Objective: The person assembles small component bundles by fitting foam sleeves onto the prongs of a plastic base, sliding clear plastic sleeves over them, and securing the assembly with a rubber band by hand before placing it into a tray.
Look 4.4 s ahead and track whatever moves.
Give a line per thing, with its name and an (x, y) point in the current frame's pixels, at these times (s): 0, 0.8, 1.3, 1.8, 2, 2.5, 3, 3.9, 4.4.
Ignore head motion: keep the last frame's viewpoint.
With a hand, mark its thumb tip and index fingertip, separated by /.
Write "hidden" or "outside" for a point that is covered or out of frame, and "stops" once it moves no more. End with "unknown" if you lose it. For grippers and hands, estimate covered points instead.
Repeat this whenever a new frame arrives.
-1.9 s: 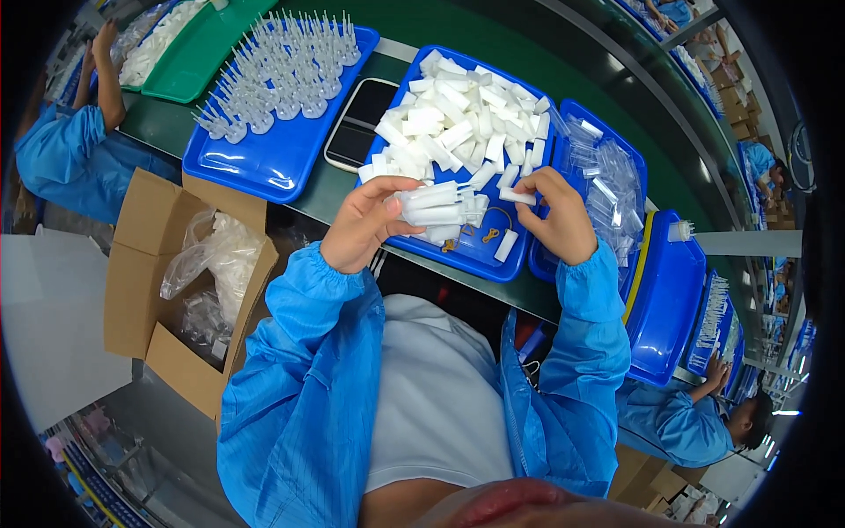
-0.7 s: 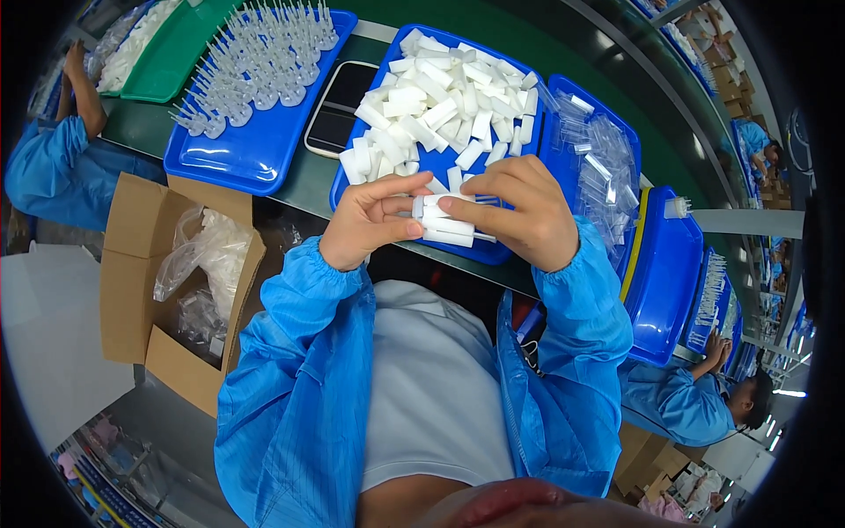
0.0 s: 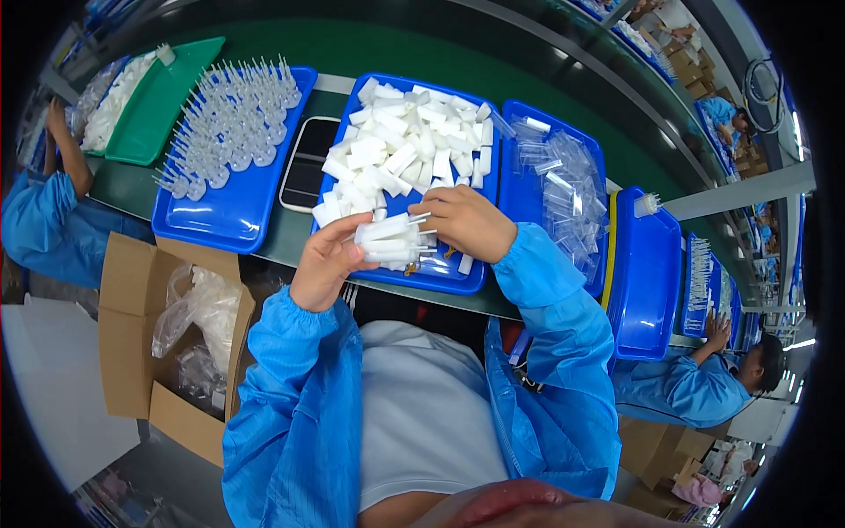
plastic pronged base with white foam sleeves: (389, 240) (386, 239) (390, 233) (393, 237) (396, 238) (403, 248) (417, 265) (394, 247) (414, 234)
white foam sleeve: hidden (448, 209) (461, 211) (462, 212) (457, 216) (439, 230) (420, 246) hidden hidden
clear plastic sleeve: hidden hidden hidden hidden hidden hidden hidden (541, 171) (480, 215)
left hand: (360, 247)/(369, 214) (359, 245)/(368, 212) (359, 234)/(369, 202) (368, 247)/(373, 209) (370, 248)/(373, 208) (380, 264)/(381, 217) (392, 278)/(399, 232) (370, 256)/(378, 219) (387, 246)/(394, 215)
right hand: (443, 231)/(418, 223) (456, 219)/(457, 208) (469, 221)/(469, 206) (478, 219)/(472, 201) (480, 223)/(470, 205) (473, 236)/(453, 225) (449, 244)/(432, 222) (536, 173)/(536, 157) (492, 237)/(507, 198)

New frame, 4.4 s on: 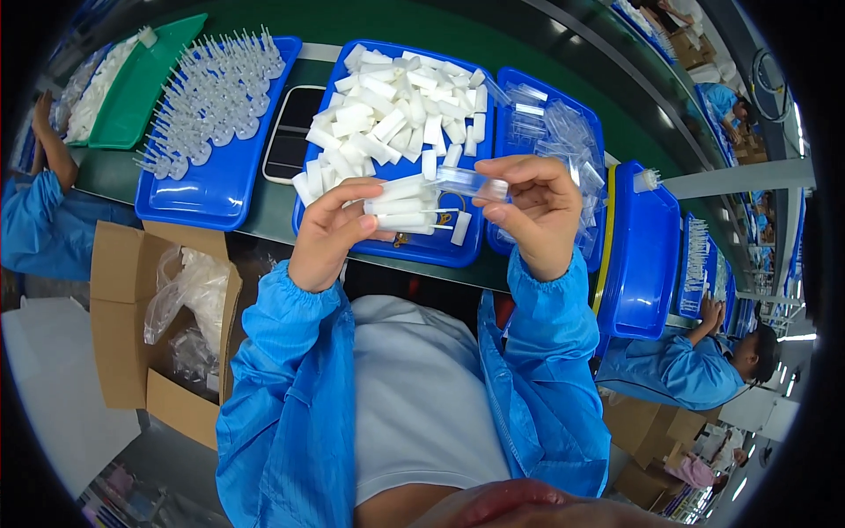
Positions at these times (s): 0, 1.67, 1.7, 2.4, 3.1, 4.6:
plastic pronged base with white foam sleeves: (401, 206) (402, 235) (402, 235) (404, 237) (404, 240) (395, 236)
clear plastic sleeve: (471, 185) (438, 221) (436, 221) (437, 223) (429, 229) (396, 220)
left hand: (373, 220)/(380, 186) (398, 241)/(399, 214) (400, 242)/(400, 214) (401, 235)/(405, 212) (405, 240)/(407, 215) (354, 210)/(384, 193)
right hand: (484, 209)/(501, 166) (466, 231)/(456, 212) (466, 234)/(455, 214) (459, 240)/(452, 216) (462, 240)/(456, 217) (419, 235)/(415, 211)

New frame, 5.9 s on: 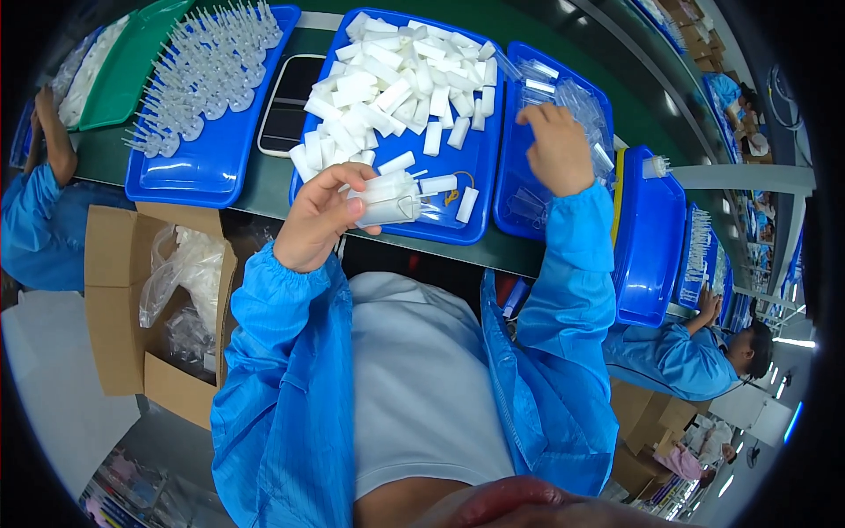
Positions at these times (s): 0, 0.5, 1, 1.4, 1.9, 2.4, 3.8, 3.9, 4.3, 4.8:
plastic pronged base with white foam sleeves: (385, 199) (396, 206) (399, 204) (403, 211) (399, 203) (403, 212) (396, 214) (399, 216) (398, 208) (385, 197)
clear plastic sleeve: (388, 210) (401, 218) (406, 218) hidden hidden hidden hidden hidden hidden hidden
clear plastic sleeve: hidden (557, 144) (470, 184) (446, 197) (439, 185) (433, 201) (415, 201) (405, 202) (403, 200) hidden
left hand: (362, 204)/(364, 188) (375, 212)/(378, 189) (381, 214)/(383, 181) (398, 229)/(397, 188) (394, 213)/(396, 183) (401, 218)/(405, 190) (350, 179)/(387, 169) (352, 181)/(391, 174) (342, 179)/(377, 182) (368, 197)/(373, 166)
right hand: (538, 141)/(523, 124) (557, 147)/(555, 131) (482, 203)/(495, 163) (451, 216)/(464, 181) (462, 204)/(467, 176) (461, 220)/(453, 198) (451, 220)/(447, 195) (440, 222)/(436, 197) (465, 196)/(447, 170) (559, 158)/(560, 133)

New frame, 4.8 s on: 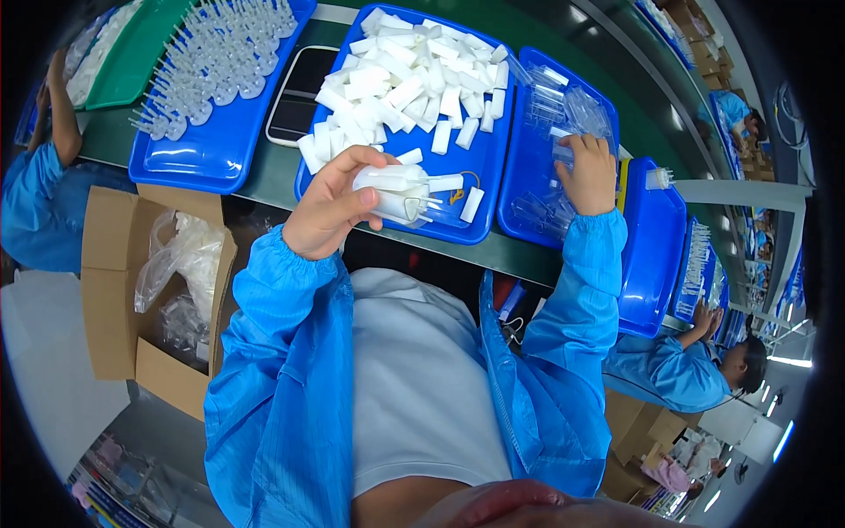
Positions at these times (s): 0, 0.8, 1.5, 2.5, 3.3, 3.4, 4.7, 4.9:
plastic pronged base with white foam sleeves: (392, 191) (390, 195) (396, 199) (404, 205) (407, 214) (404, 213) (388, 205) (392, 201)
clear plastic sleeve: hidden (567, 154) (470, 183) (448, 199) (438, 212) (436, 212) hidden hidden
left hand: (375, 190)/(382, 160) (380, 195)/(383, 168) (389, 203)/(390, 170) (409, 220)/(413, 187) (405, 206)/(408, 190) (404, 208)/(408, 192) (356, 199)/(388, 181) (360, 201)/(386, 169)
right hand: (564, 163)/(566, 139) (570, 164)/(568, 143) (490, 201)/(507, 169) (469, 213)/(465, 177) (465, 233)/(466, 215) (463, 232)/(461, 215) (547, 157)/(544, 136) (559, 158)/(561, 141)

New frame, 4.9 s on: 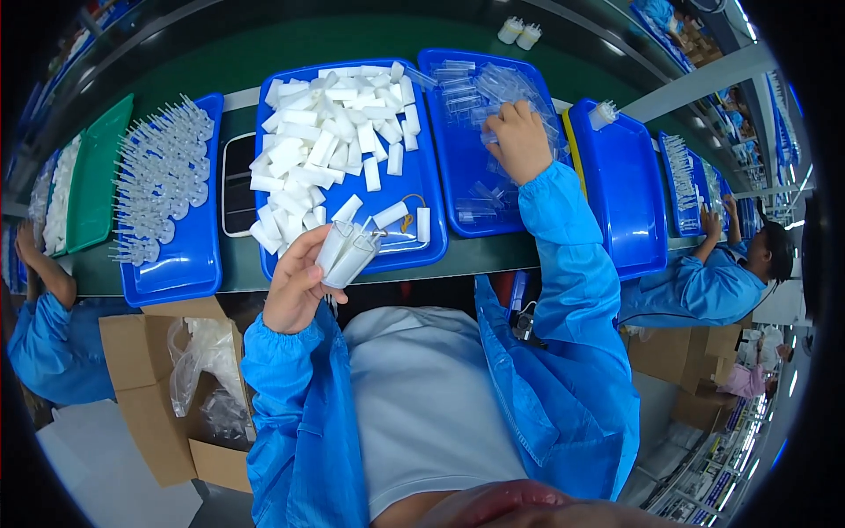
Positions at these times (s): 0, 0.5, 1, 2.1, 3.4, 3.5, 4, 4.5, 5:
plastic pronged base with white foam sleeves: (346, 253) (364, 243) (365, 248) (375, 256) (362, 268) (359, 272) (358, 269) (358, 270) (353, 279)
clear plastic sleeve: (490, 136) (438, 169) (401, 198) (376, 230) (376, 251) (377, 255) (375, 250) (374, 252) (374, 266)
left hand: (317, 266)/(332, 226) (343, 266)/(345, 218) (353, 275)/(344, 221) (369, 263)/(365, 237) (363, 266)/(361, 252) (364, 270)/(360, 253) (362, 262)/(359, 249) (362, 265)/(357, 250) (359, 277)/(355, 260)
right hand: (495, 142)/(490, 125) (441, 180)/(434, 143) (411, 212)/(402, 168) (391, 234)/(369, 211) (403, 257)/(390, 240) (406, 259)/(392, 243) (404, 260)/(392, 241) (401, 262)/(390, 244) (408, 272)/(393, 264)

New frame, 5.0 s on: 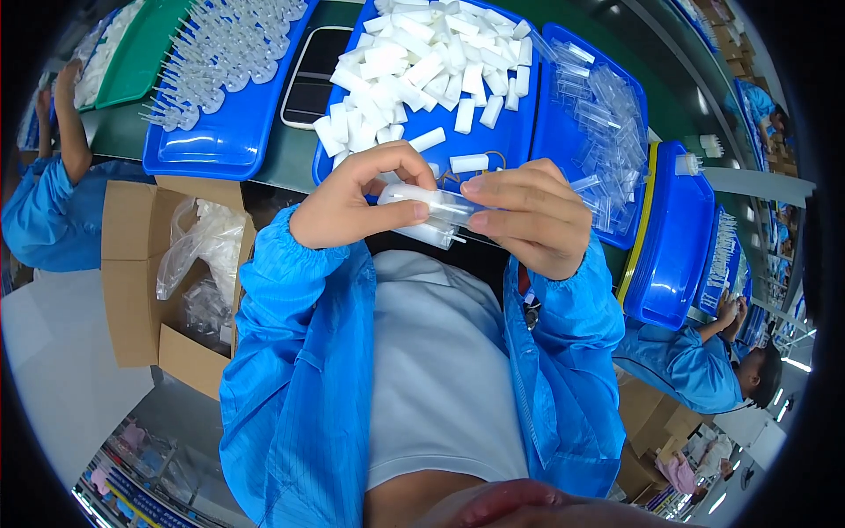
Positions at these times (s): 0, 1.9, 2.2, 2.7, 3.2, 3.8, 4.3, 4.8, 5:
plastic pronged base with white foam sleeves: (419, 214) (426, 166) (445, 163) (484, 156) (502, 161) (508, 182) stops
clear plastic sleeve: hidden hidden (578, 156) (605, 147) (589, 161) (561, 174) (555, 182) stops
clear plastic sleeve: hidden hidden hidden hidden (618, 195) (603, 194) (601, 204) (602, 198) (595, 196)
left hand: (427, 214)/(428, 195) (398, 184)/(416, 129) (417, 169)/(435, 126) (466, 178)/(477, 120) (487, 189)/(502, 132) (500, 191)/(510, 160) (507, 203)/(513, 168) (512, 200)/(514, 168) (518, 196)/(520, 167)
right hand: (483, 230)/(475, 215) (573, 167)/(577, 155) (584, 163)/(583, 158) (606, 167)/(613, 154) (602, 193)/(609, 179) (555, 196)/(584, 136) (571, 210)/(574, 180) (566, 205)/(578, 167) (566, 205)/(578, 169)

